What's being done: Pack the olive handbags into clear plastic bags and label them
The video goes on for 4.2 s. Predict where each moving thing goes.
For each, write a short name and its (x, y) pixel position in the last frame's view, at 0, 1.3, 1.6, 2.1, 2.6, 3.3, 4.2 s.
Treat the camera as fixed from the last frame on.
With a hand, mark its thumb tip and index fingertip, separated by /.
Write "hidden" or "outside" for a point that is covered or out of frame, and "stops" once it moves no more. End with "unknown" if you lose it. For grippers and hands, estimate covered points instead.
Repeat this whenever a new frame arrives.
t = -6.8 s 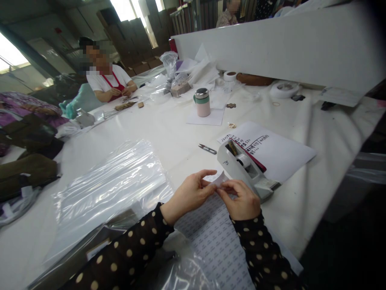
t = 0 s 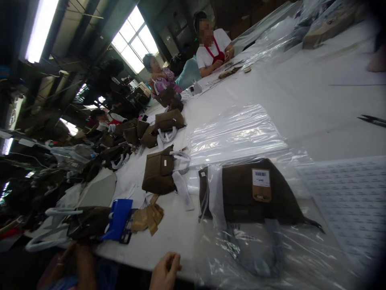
olive handbag in clear plastic: (250, 197) (221, 224) (236, 226) (244, 272) (217, 160) (241, 189) (246, 185)

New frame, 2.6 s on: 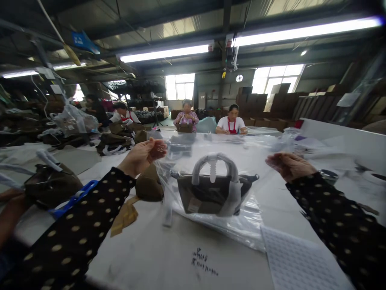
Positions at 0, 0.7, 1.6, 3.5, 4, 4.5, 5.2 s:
olive handbag in clear plastic: (214, 189) (221, 223) (222, 225) (233, 226) (230, 223) (231, 223) (229, 219)
left hand: (155, 140)/(164, 143) outside/(178, 272) (216, 240)/(213, 226) (215, 241)/(214, 224) (215, 241)/(210, 222) (218, 241)/(217, 225) outside
right hand: (280, 152)/(277, 156) outside/(232, 274) outside unknown

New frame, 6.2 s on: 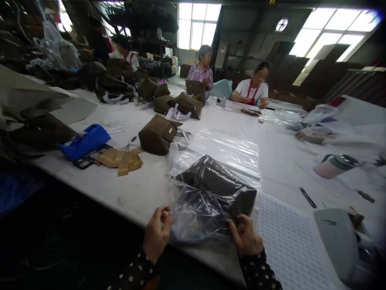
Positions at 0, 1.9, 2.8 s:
olive handbag in clear plastic: (214, 197) (205, 187) (211, 198)
left hand: (172, 217)/(172, 211) (201, 218)/(202, 199) (203, 222)/(204, 203)
right hand: (230, 222)/(238, 217) outside (204, 193)/(208, 177)

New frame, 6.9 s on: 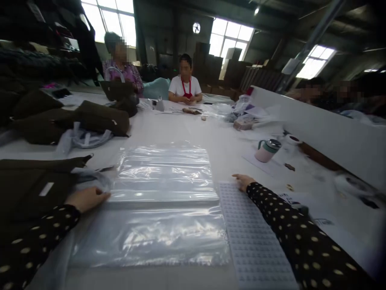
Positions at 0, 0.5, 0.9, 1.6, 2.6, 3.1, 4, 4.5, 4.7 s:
sheet of small labels: (253, 234) (249, 217) stops
olive handbag with wrapped handles: (33, 193) outside hidden hidden hidden hidden hidden outside outside

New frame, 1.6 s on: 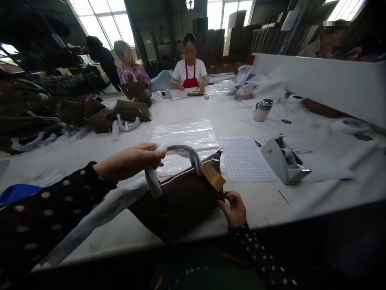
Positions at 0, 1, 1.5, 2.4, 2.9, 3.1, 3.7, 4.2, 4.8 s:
olive handbag with wrapped handles: (180, 201) (179, 196) (191, 193) (190, 231) (191, 227) (188, 210) (187, 197) (189, 194) (186, 182)
left hand: (168, 154)/(160, 162) (164, 152)/(157, 159) (158, 220)/(162, 208) (82, 283)/(110, 257) (154, 205)/(155, 194) (154, 193)/(157, 181) (155, 197)/(148, 183) (182, 192)/(178, 174) (143, 167)/(148, 161)
right hand: (219, 201)/(225, 197) (247, 223)/(250, 221) (246, 175)/(245, 167) (209, 195)/(210, 182) (216, 198)/(224, 192) (207, 181)/(213, 168) (206, 186)/(215, 164) (190, 196)/(188, 175) (206, 175)/(205, 152)

